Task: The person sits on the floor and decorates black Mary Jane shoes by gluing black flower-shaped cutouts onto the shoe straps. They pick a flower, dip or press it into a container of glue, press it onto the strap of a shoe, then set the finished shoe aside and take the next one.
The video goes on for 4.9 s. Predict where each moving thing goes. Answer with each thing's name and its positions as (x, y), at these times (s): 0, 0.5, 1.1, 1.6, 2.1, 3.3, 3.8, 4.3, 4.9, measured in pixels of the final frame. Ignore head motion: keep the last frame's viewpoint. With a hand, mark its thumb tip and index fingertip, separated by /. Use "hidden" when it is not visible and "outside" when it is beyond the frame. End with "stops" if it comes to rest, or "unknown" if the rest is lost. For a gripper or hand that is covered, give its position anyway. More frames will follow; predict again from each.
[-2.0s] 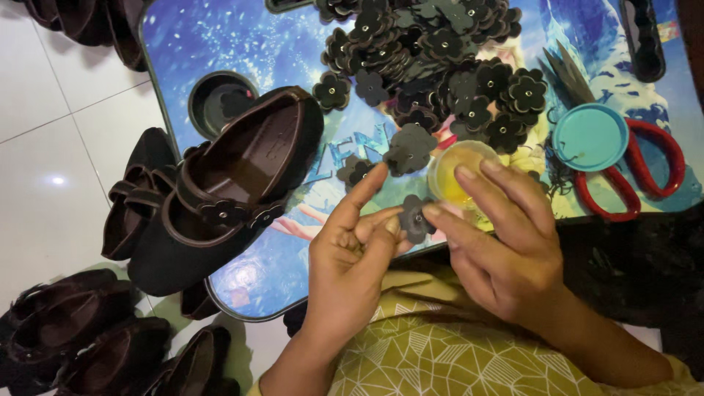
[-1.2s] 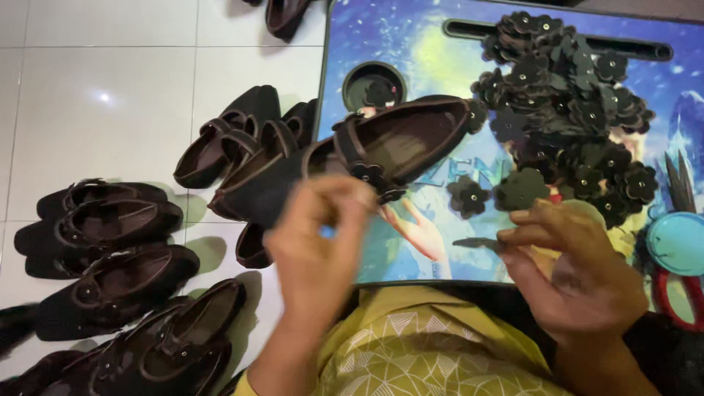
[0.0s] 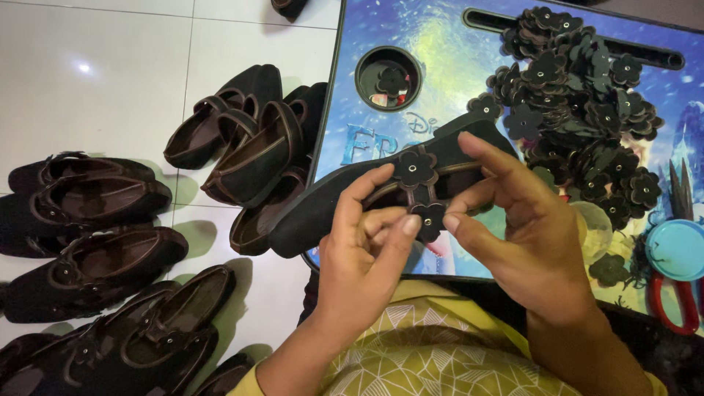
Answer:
black Mary Jane shoe with flowers: (385, 189) (383, 189) (384, 193) (386, 194) (382, 190) (387, 156) (386, 155) (387, 154) (401, 174)
black flower cutout: (414, 168) (414, 173) (414, 178) (416, 182) (414, 174) (393, 123) (388, 116) (388, 117) (439, 154)
black flower cutout: (428, 221) (424, 219) (420, 224) (421, 226) (425, 220) hidden (397, 165) hidden hidden
left hand: (411, 222)/(384, 169) (419, 228)/(387, 175) (414, 226)/(383, 185) (411, 232)/(387, 186) (414, 223)/(388, 173) (397, 173)/(366, 96) (397, 173)/(377, 84) (400, 166)/(381, 83) (450, 105)/(430, 58)
right hand: (450, 224)/(469, 142) (447, 227)/(465, 145) (438, 235)/(458, 156) (431, 229)/(465, 144) (450, 223)/(522, 131) (393, 217)/(429, 101) (393, 206)/(433, 94) (391, 207)/(441, 91) (469, 227)/(614, 147)

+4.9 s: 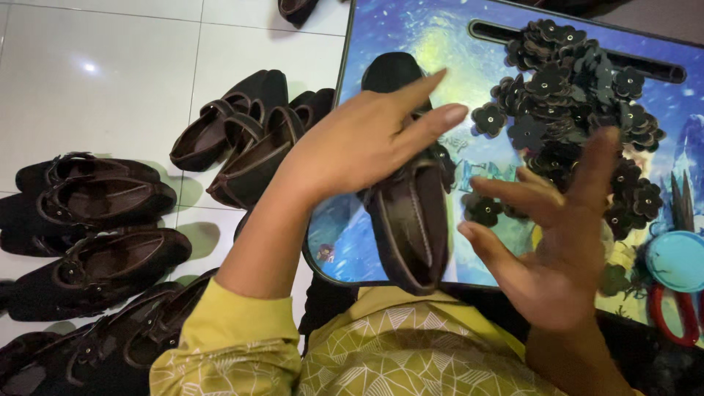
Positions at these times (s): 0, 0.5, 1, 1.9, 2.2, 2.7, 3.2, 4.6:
black Mary Jane shoe with flowers: (405, 181) (402, 173) (407, 171) (382, 169) (379, 198) stops
black flower cutout: (442, 163) (433, 156) (425, 149) (409, 135) (400, 168) (401, 176) stops
black flower cutout: hidden (389, 161) (390, 161) (491, 197) (485, 242) (496, 303) (484, 296) (500, 291)
left hand: (455, 116)/(435, 69) (389, 199)/(361, 150) (396, 197)/(380, 115) (381, 205)/(351, 125) (410, 266)/(346, 211) (474, 293)/(487, 284) (465, 292)/(475, 267) (474, 294)/(479, 247)
right hand: (472, 235)/(615, 160) (415, 187)/(492, 107) (405, 173)/(416, 114) (518, 214)/(660, 118) (508, 239)/(609, 176) (501, 332)/(529, 308) (515, 281)/(551, 249) (529, 314)/(524, 291)

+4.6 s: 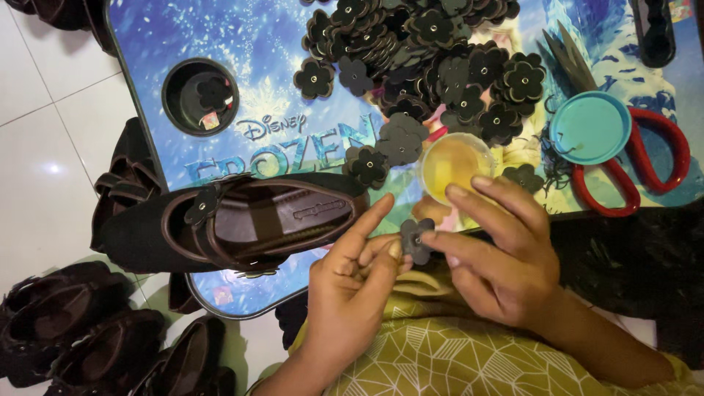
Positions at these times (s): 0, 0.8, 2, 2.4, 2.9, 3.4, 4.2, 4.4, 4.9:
black Mary Jane shoe with flowers: (233, 223) (233, 223) (249, 203) (248, 202) (249, 202) (249, 204) stops
black flower cutout: (204, 205) (204, 205) (226, 179) (226, 175) (228, 174) (226, 177) (225, 182) (225, 180) (229, 177)
black flower cutout: (417, 240) (394, 286) (266, 220) (273, 210) (271, 210) (275, 212) (250, 222) (258, 215) (263, 219)
left hand: (395, 254)/(387, 201) (368, 285)/(367, 225) (209, 209)/(191, 154) (227, 211)/(189, 151) (219, 205)/(189, 146) (222, 210)/(197, 149) (208, 212)/(197, 151) (209, 208)/(198, 143) (225, 206)/(198, 140)
right hand: (453, 250)/(431, 234) (412, 278)/(422, 277) (280, 215)/(255, 115) (286, 206)/(268, 109) (285, 205)/(259, 109) (293, 210)/(268, 114) (278, 208)/(185, 100) (277, 203)/(184, 99) (282, 207)/(190, 110)

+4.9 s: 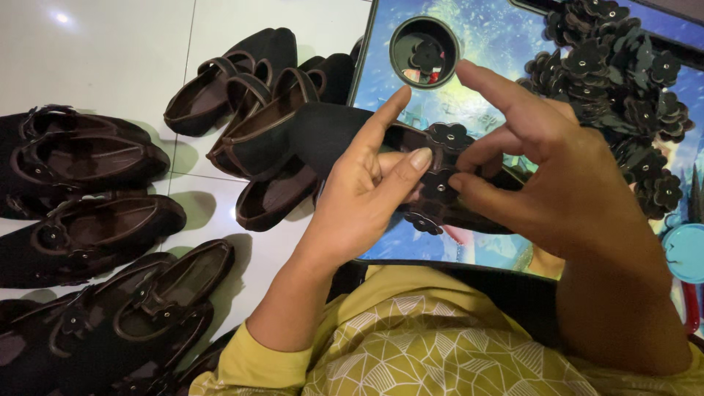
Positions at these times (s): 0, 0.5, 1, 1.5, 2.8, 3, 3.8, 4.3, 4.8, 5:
black flower cutout: (449, 137) (449, 138) (448, 144) (447, 145) (435, 147) (437, 146) (431, 140) stops
black flower cutout: (441, 187) (439, 177) (433, 185) (431, 188) (429, 201) (424, 197) (417, 191) stops
left hand: (423, 158)/(403, 92) (432, 188)/(395, 97) (428, 199)/(397, 102) (427, 207)/(397, 103) (413, 197)/(392, 115) (410, 176)/(394, 107) (418, 177)/(401, 125) (421, 202)/(398, 122) (414, 194)/(403, 127) (416, 182)/(396, 114)
right hand: (458, 186)/(465, 69) (459, 187)/(473, 73) (449, 207)/(513, 95) (458, 202)/(484, 135) (446, 204)/(514, 104) (426, 220)/(502, 103) (440, 213)/(523, 102) (443, 163)/(430, 115) (459, 186)/(537, 87) (423, 237)/(508, 126)

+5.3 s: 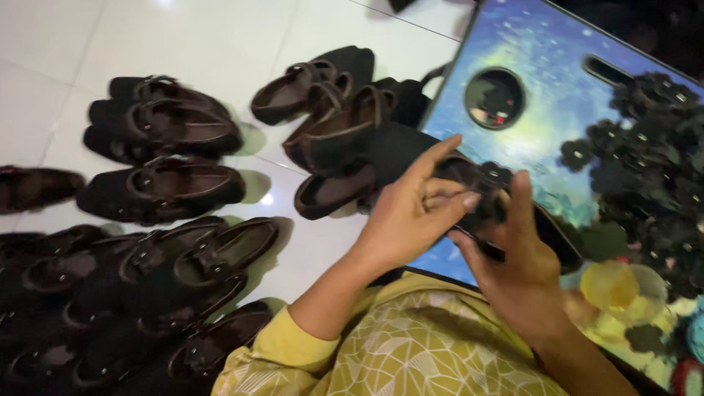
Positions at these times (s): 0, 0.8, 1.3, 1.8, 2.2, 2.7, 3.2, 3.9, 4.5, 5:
black Mary Jane shoe with flowers: (468, 196) (446, 162) (261, 132) (206, 108) (182, 46) (187, 62) stops
black flower cutout: (494, 174) (445, 140) (218, 105) (177, 80) (163, 16) (165, 30) (170, 20) (191, 24) hidden hidden
black flower cutout: (463, 204) (430, 176) (206, 152) (182, 108) (163, 34) (158, 44) (159, 34) (178, 35) hidden hidden
plain black Mary Jane shoe: (347, 126) (347, 126) (347, 126) (347, 126) (347, 126) (347, 126) (347, 126) (355, 129) (429, 59) (488, 116)
left hand: (467, 205)/(452, 142) (336, 158)/(319, 127) (120, 163)/(113, 146) (84, 107)/(51, 96) outside (223, 57)/(201, 30) (244, 52)/(210, 7) (336, 120)/(327, 125) (383, 151)/(363, 136) (512, 216)/(530, 197)
right hand: (454, 240)/(531, 177) (470, 232)/(469, 212) (459, 201)/(473, 156) (455, 207)/(471, 152) (451, 208)/(527, 143) (450, 213)/(515, 156) (450, 221)/(528, 164) (513, 266)/(664, 242) (590, 314)/outside (563, 321)/(632, 282)

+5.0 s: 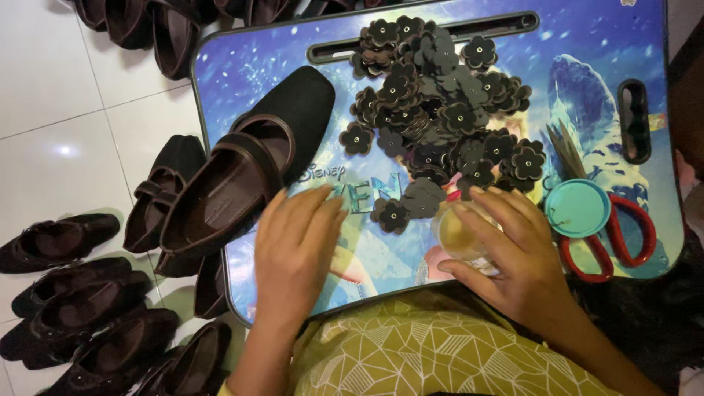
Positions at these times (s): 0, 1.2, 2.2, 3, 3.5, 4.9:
black flower cutout: (356, 139) (381, 184) (439, 226) (459, 233) (464, 233) (361, 211)
black flower cutout: (356, 139) (379, 184) stops
left hand: (339, 220)/(334, 201) (373, 195)/(375, 178) (417, 238)/(420, 198) (431, 245)/(411, 179) (436, 245)/(418, 181) (283, 187)/(267, 176)
right hand: (446, 269)/(466, 209) (438, 269)/(455, 234) (493, 287)/(485, 262) (481, 260)/(466, 245) (474, 257)/(461, 241) (395, 212)/(386, 128)

